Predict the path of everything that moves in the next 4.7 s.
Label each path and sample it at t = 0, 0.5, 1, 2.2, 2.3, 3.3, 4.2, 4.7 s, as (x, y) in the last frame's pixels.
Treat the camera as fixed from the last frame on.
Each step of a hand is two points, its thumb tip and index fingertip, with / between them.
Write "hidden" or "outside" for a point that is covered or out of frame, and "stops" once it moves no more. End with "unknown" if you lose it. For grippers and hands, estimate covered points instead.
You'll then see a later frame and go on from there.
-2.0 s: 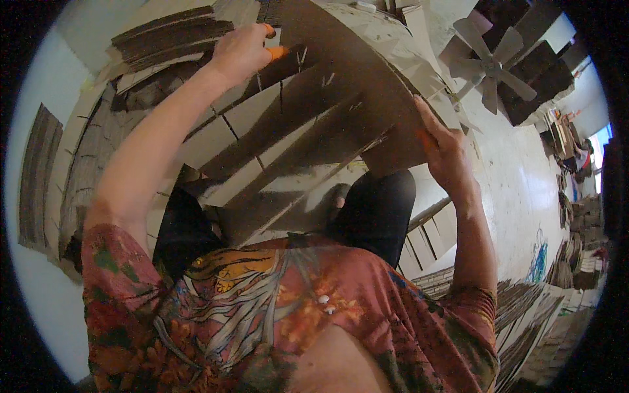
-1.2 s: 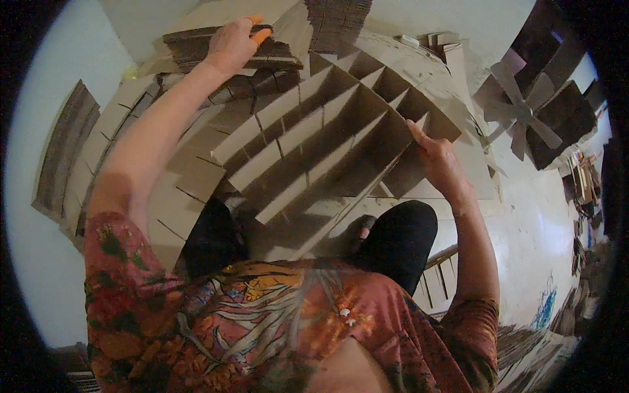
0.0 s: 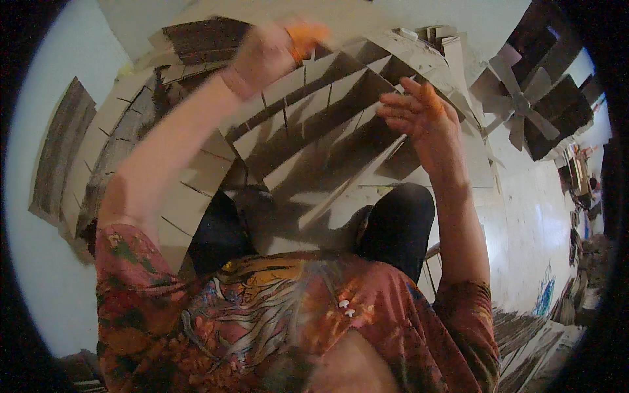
cardboard divider grid: (324, 123) (324, 123) (316, 139) (338, 113) (341, 113) (299, 137) (325, 124) (335, 122)
short slotted cardboard sheet: (378, 79) (378, 79) (378, 79) (398, 84) (401, 84) hidden hidden hidden
short slotted cardboard sheet: (314, 20) (394, 92) (371, 110) (364, 96) (366, 96) hidden hidden hidden
short slotted cardboard sheet: hidden hidden hidden (231, 14) (232, 11) (380, 87) (344, 108) (339, 122)
left hand: (304, 47)/(317, 37) (282, 36)/(279, 31) (279, 74)/(274, 74) (255, 20)/(251, 8) (253, 20)/(250, 11) (242, 49)/(241, 26) (253, 78)/(254, 72) (261, 95)/(258, 97)
right hand: (423, 87)/(402, 86) (454, 143)/(449, 137) (415, 165)/(415, 154) (419, 150)/(413, 124) (420, 147)/(414, 121) (435, 130)/(435, 113) (387, 169)/(391, 149) (414, 174)/(408, 130)

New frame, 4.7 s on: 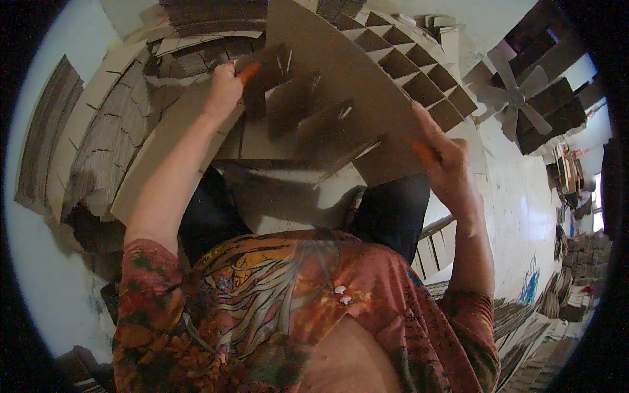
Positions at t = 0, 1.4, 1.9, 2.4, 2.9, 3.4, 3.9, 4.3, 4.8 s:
cardboard divider grid: (339, 93) (512, 217) (441, 233) (462, 231) stops
short slotted cardboard sheet: hidden outside outside outside (338, 89) (329, 90) (335, 61) (333, 76) (324, 100)
long slotted cardboard strip: (167, 142) (167, 142) (167, 142) (167, 142) (167, 142) (169, 166) (249, 177) (295, 205) (289, 205)
long slotted cardboard strip: hidden hidden hidden hidden hidden hidden (177, 184) (177, 184) (182, 148)
left hand: (259, 67)/(255, 69) (285, 113)/(292, 109) outside outside (262, 125)/(248, 104) (205, 101)/(205, 106) (290, 108)/(286, 104) (338, 118)/(334, 116) (226, 118)/(218, 111)
right hand: (417, 148)/(414, 105) (513, 239)/(525, 223) (420, 230)/(422, 231) (448, 170)/(447, 158) (395, 148)/(392, 140) (380, 155)/(380, 146) (381, 116)/(377, 107) (388, 133)/(389, 134) (378, 119)/(375, 87)

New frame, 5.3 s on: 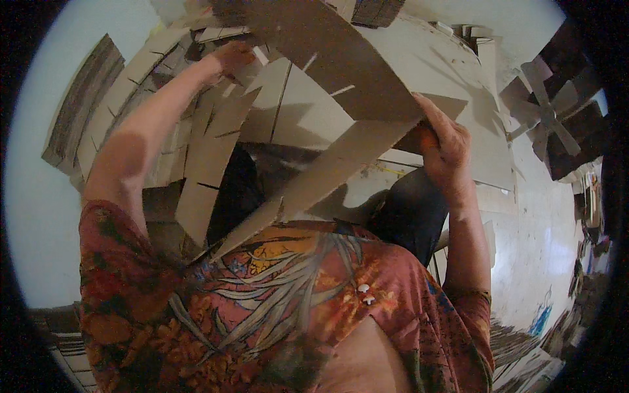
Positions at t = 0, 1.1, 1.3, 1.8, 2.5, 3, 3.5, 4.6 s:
short slotted cardboard sheet: (349, 69) (341, 85) (336, 80) (339, 85) (337, 74) (362, 81) (387, 93) (385, 79)
long slotted cardboard strip: (314, 177) (272, 190) (270, 190) (295, 193) (312, 219) (318, 207) (335, 196) (347, 198)
long slotted cardboard strip: (216, 138) (240, 147) (237, 145) (257, 181) (267, 205) (279, 198) (323, 175) (326, 182)
long slotted cardboard strip: hidden (111, 103) (116, 95) (178, 115) (190, 128) (243, 154) (301, 166) (295, 160)
long slotted cardboard strip: hidden hidden hidden hidden (196, 166) (196, 166) (202, 119) (249, 118)
left hand: (254, 60)/(254, 57) (187, 48)/(171, 38) (154, 70)/(151, 70) (233, 112)/(232, 109) (242, 71)/(233, 73) (329, 67)/(333, 70) (281, 114)/(274, 105) (328, 48)/(326, 54)
right hand: (426, 131)/(413, 94) (392, 99)/(386, 72) (385, 97)/(379, 77) (402, 120)/(398, 113) (406, 129)/(403, 116) (412, 121)/(409, 112) (429, 122)/(428, 118) (434, 127)/(429, 116)

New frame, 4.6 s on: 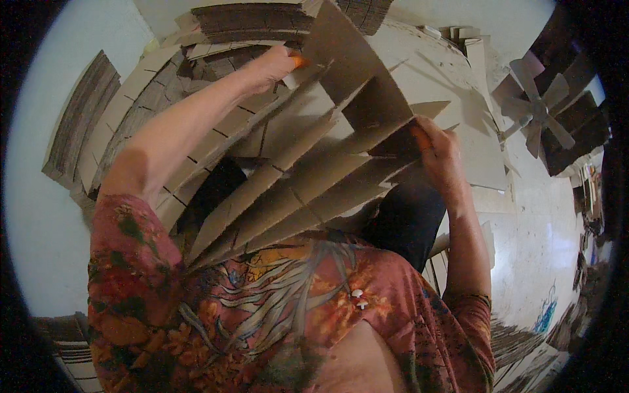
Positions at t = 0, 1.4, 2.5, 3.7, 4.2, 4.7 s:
short slotted cardboard sheet: (366, 88) (423, 120) hidden hidden hidden hidden
long slotted cardboard strip: (329, 206) (338, 161) (368, 159) (359, 160) (358, 170) (355, 177)
long slotted cardboard strip: (300, 192) (335, 144) (351, 135) (348, 131) (346, 144) (339, 152)
long slotted cardboard strip: (275, 172) hidden (347, 114) hidden (354, 126) (353, 128)
long slotted cardboard strip: (236, 133) hidden (300, 96) hidden (324, 112) (335, 89)
short slotted cardboard sheet: hidden (398, 34) (452, 80) (418, 78) (422, 89) (428, 98)
left hand: (311, 61)/(310, 67) (370, 95)/(384, 70) (262, 96)/(267, 88) (374, 90)/(361, 76) (350, 77)/(344, 74) (393, 128)/(380, 114)
right hand: (416, 132)/(411, 122) (454, 60)/(446, 55) (499, 115)/(501, 101) (451, 130)/(453, 119) (458, 139)/(465, 127) (452, 146)/(463, 132)

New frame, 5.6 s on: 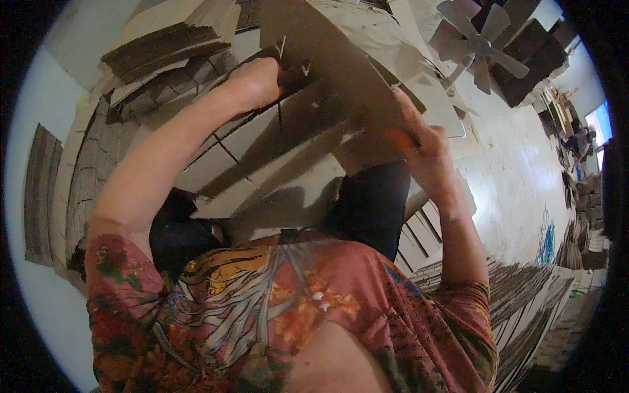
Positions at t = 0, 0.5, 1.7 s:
short slotted cardboard sheet: hidden (371, 71) (326, 39)
long slotted cardboard strip: (285, 177) (291, 187) (287, 148)
long slotted cardboard strip: (270, 152) (276, 163) (259, 119)
long slotted cardboard strip: (246, 138) (251, 145) (230, 97)
long slotted cardboard strip: (216, 133) hidden (208, 78)
short slotted cardboard sheet: (349, 84) (337, 97) (302, 63)
left hand: (276, 89)/(271, 83) (287, 97)/(276, 94) (171, 33)/(169, 26)
right hand: (396, 134)/(395, 90) (393, 140)/(378, 102) (346, 88)/(343, 62)

